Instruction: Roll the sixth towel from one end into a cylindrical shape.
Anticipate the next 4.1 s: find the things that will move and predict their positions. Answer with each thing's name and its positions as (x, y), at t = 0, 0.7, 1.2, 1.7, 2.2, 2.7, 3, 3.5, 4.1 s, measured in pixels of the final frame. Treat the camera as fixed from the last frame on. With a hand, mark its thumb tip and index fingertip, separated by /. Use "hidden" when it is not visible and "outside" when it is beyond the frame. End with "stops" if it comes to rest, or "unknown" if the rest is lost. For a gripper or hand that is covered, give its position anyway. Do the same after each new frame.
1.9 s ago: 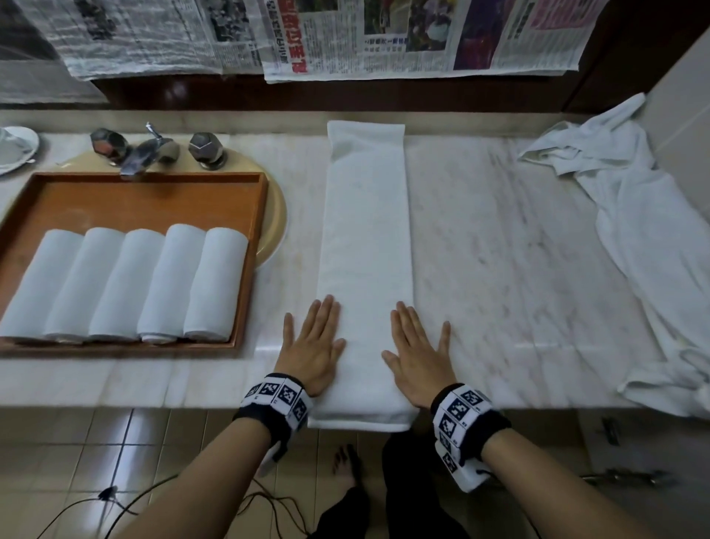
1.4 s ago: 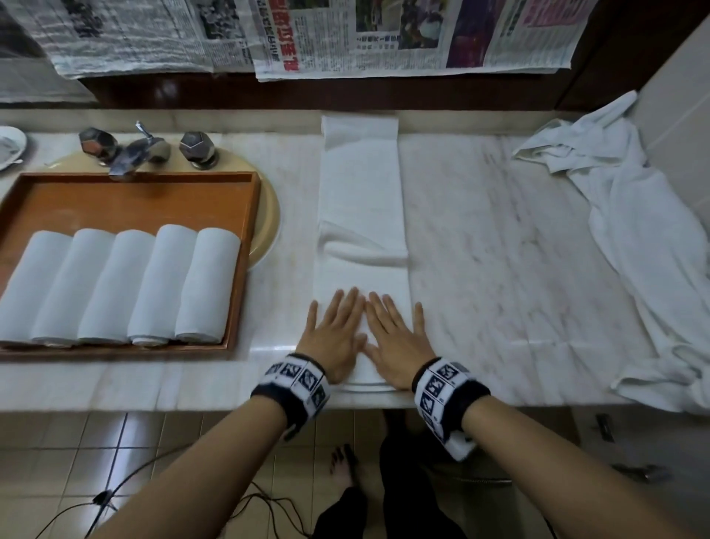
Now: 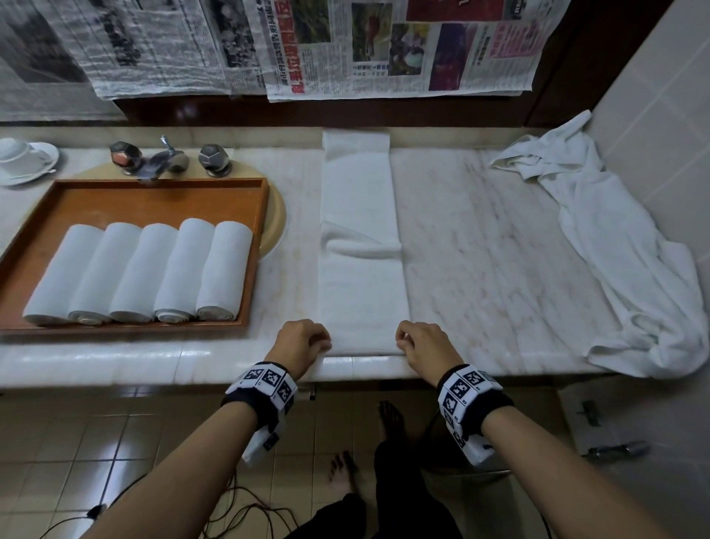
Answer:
left hand: (328, 343)/(327, 344) (338, 350)/(334, 347) (333, 340)/(331, 336) (343, 343)/(342, 334) (340, 340)/(341, 332) (347, 346)/(346, 340) (342, 352)/(340, 344) (349, 322)/(352, 324) (348, 348)/(352, 335)
right hand: (405, 340)/(402, 345) (396, 373)/(393, 362) (400, 337)/(399, 334) (390, 352)/(391, 346) (396, 340)/(390, 335) (386, 357)/(386, 349) (393, 355)/(387, 343) (388, 331)/(385, 333) (393, 338)/(377, 326)

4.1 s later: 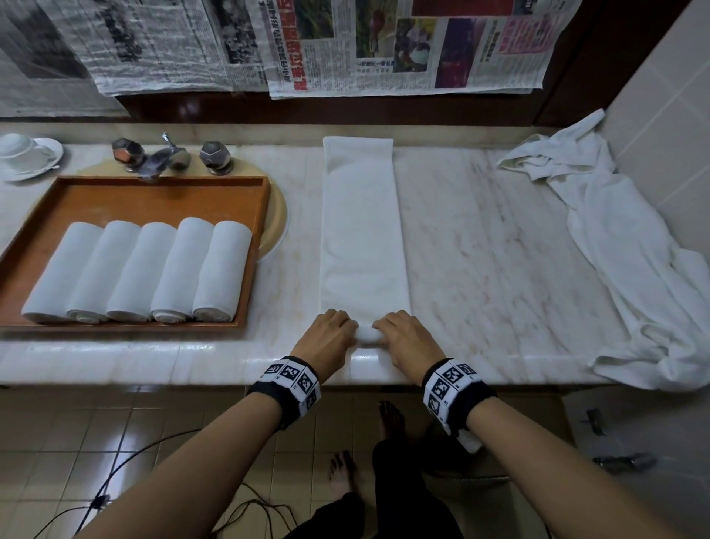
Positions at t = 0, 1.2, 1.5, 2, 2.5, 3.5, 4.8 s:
white hand towel: (364, 246) (362, 246) (363, 249) (364, 247) (364, 252) (362, 259) (364, 266)
left hand: (345, 352)/(350, 339) (340, 341)/(354, 330) (343, 346)/(358, 330) (354, 340)/(363, 319) (354, 327)/(363, 320) (346, 329)/(360, 313) (353, 306)/(364, 296)
right hand: (392, 343)/(376, 330) (389, 338)/(370, 324) (385, 353)/(374, 322) (391, 340)/(372, 321) (386, 353)/(375, 318) (388, 331)/(370, 313) (384, 338)/(372, 303)

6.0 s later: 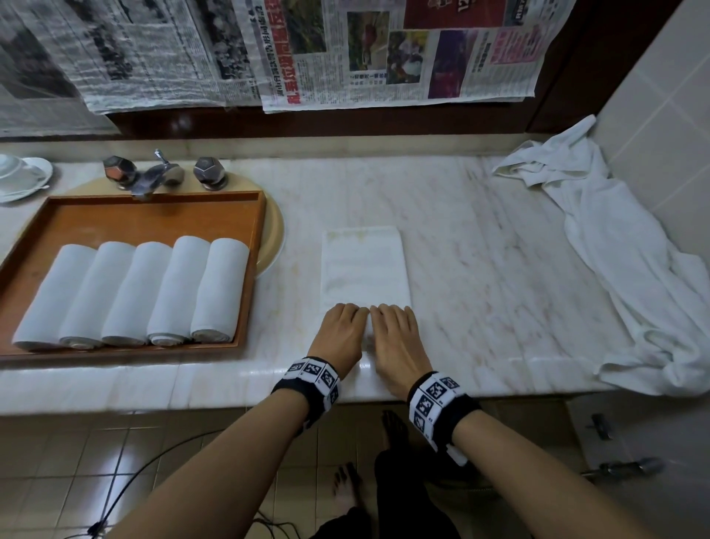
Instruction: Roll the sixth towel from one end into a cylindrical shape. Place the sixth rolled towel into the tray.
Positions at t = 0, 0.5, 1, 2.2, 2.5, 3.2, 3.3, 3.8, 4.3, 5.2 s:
white hand towel: (366, 289) (364, 297) (367, 294) (368, 306) (367, 303) (363, 294) (366, 296) (278, 243) (231, 237) (241, 240)
left hand: (350, 337)/(363, 322) (352, 353)/(364, 321) (351, 337)/(366, 309) (360, 317)/(361, 304) (358, 303)/(365, 286) (369, 298)/(356, 260) (371, 301)/(357, 261) (256, 256)/(249, 218) (207, 237)/(198, 222) (224, 231)/(217, 228)
right hand: (383, 350)/(376, 320) (380, 324)/(372, 312) (389, 320)/(376, 309) (390, 342)/(378, 307) (389, 330)/(378, 294) (374, 304)/(374, 262) (374, 302)/(375, 266) (255, 247)/(269, 210) (217, 254)/(252, 247) (215, 258)/(252, 249)

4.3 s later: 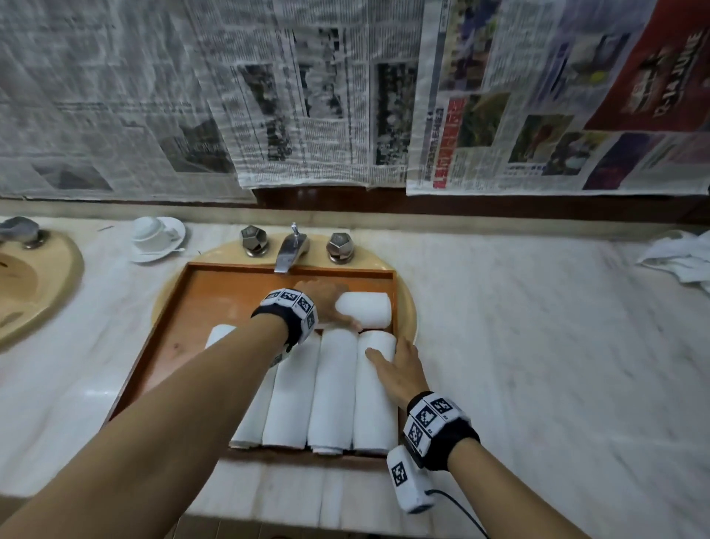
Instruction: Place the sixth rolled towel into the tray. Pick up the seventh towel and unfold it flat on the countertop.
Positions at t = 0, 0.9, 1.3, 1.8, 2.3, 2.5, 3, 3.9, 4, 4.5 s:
white hand towel with small label: outside outside outside outside outside outside outside (681, 145) (705, 141) outside
left hand: (361, 330)/(342, 306) (373, 321)/(354, 311) (400, 302)/(389, 293) outside outside outside outside unknown
right hand: (369, 349)/(394, 336) (367, 353)/(394, 339) (404, 348)/(409, 339) outside outside outside outside unknown

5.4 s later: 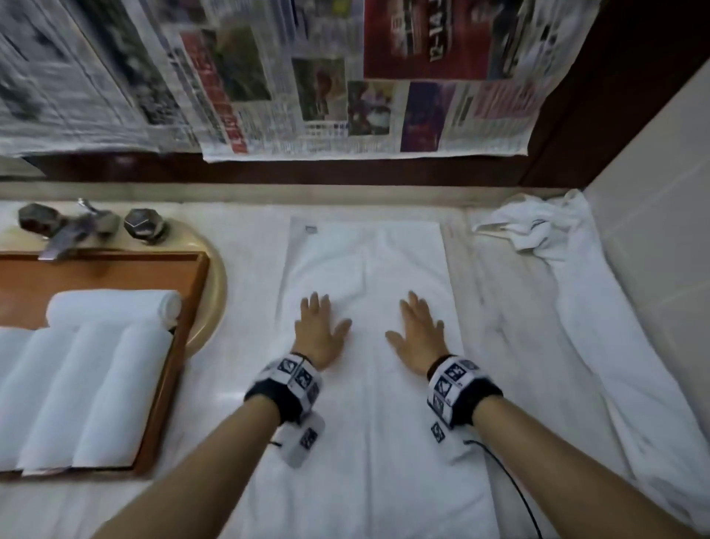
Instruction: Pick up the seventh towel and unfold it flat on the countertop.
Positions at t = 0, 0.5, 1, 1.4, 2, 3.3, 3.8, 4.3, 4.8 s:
white hand towel with small label: (368, 383) (367, 376) (367, 379) (368, 385) (367, 390) (373, 365) (370, 340) (370, 331) (371, 322)
left hand: (345, 318)/(322, 294) (341, 348)/(326, 316) (302, 393)/(287, 361) (308, 431)/(295, 394) (339, 465)/(330, 418) (360, 300)/(346, 281) (356, 267)/(348, 250) (336, 240)/(320, 230) (356, 235)/(357, 223)
right hand: (390, 329)/(405, 296) (381, 360)/(393, 324) (418, 407)/(438, 372) (414, 441)/(435, 402) (390, 469)/(393, 423) (387, 308)/(404, 281) (383, 280)/(388, 254) (399, 253)/(414, 232) (375, 250)/(374, 226)

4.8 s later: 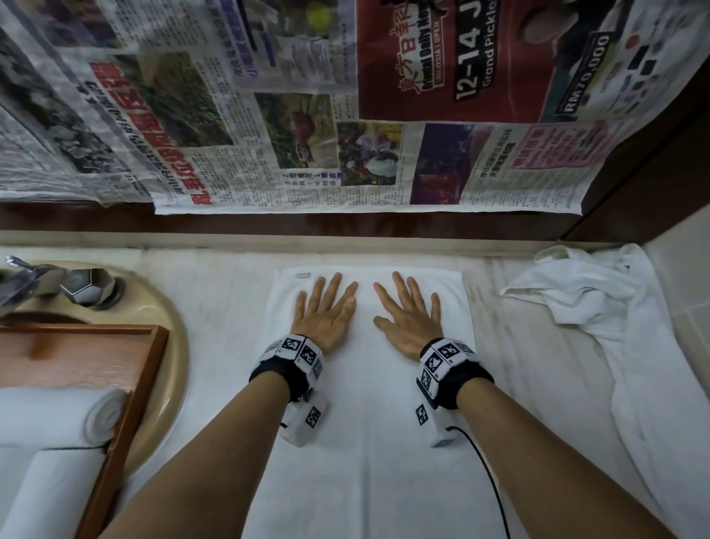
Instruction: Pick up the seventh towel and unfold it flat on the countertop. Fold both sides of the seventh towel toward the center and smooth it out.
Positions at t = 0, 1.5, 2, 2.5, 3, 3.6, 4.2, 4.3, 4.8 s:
white hand towel with small label: (368, 422) (367, 503) (364, 530) (366, 524) (368, 477) (368, 476) (353, 524) (354, 525) (316, 496)
left hand: (352, 301)/(355, 282) (289, 477)/(269, 433) outside/(305, 520) outside/(314, 505) (333, 397)/(326, 362) (311, 365)/(300, 337) (432, 424)/(405, 449) (426, 440)/(403, 459) (315, 404)/(302, 424)
right hand: (376, 317)/(376, 284) (430, 505)/(459, 458) outside/(413, 536) outside/(409, 523) (384, 389)/(392, 350) (460, 290)/(457, 281) (370, 283)/(369, 280) (375, 285)/(374, 283) (339, 262)/(340, 263)

